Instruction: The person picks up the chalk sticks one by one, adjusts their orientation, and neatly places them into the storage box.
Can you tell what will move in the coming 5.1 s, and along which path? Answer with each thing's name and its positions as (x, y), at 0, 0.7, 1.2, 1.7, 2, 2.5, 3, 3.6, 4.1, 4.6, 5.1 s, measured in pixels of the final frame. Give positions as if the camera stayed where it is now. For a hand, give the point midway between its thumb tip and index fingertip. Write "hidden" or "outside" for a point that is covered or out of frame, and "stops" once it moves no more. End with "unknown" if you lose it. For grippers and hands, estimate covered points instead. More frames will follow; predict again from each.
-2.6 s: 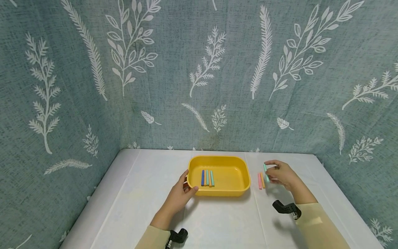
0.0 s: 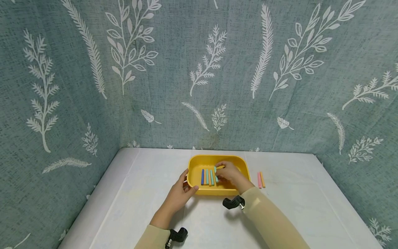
right hand: (210, 170) (209, 171) (209, 171) (211, 169) (212, 167) (218, 165) (227, 164) (243, 162) (254, 164) (258, 168) (256, 171)

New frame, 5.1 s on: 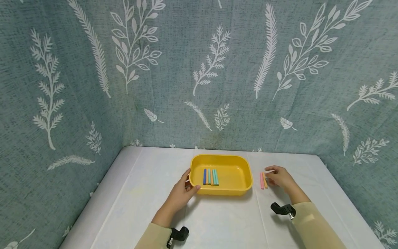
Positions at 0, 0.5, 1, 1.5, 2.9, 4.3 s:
orange chalk stick: (265, 181) (264, 180) (265, 180) (267, 181) (259, 166) (225, 171)
right hand: (259, 172) (257, 174) (257, 176) (260, 176) (253, 161) (219, 166)

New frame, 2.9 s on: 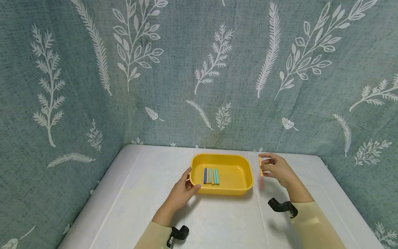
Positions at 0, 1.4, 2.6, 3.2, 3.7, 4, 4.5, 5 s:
orange chalk stick: (261, 166) (226, 170) (221, 176) stops
right hand: (254, 161) (220, 165) (214, 171) (215, 170) (218, 168) (221, 166) (230, 164) (240, 164)

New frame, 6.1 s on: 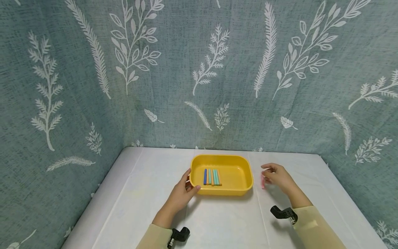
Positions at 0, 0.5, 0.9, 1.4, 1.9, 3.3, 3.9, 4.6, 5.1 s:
pink chalk stick: (262, 181) (262, 181) (262, 181) (262, 181) (263, 181) (267, 173) (255, 165) (239, 163) (229, 167)
right hand: (256, 169) (257, 173) (256, 175) (254, 176) (256, 177) (259, 166) (248, 160) (232, 158) (223, 162)

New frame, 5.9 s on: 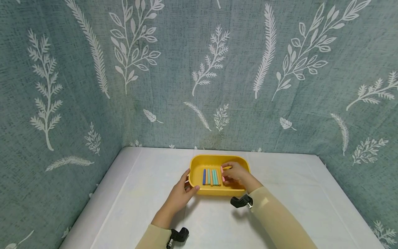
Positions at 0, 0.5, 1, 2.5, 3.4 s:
right hand: (216, 170) (215, 171) (215, 171) (218, 173) (235, 170)

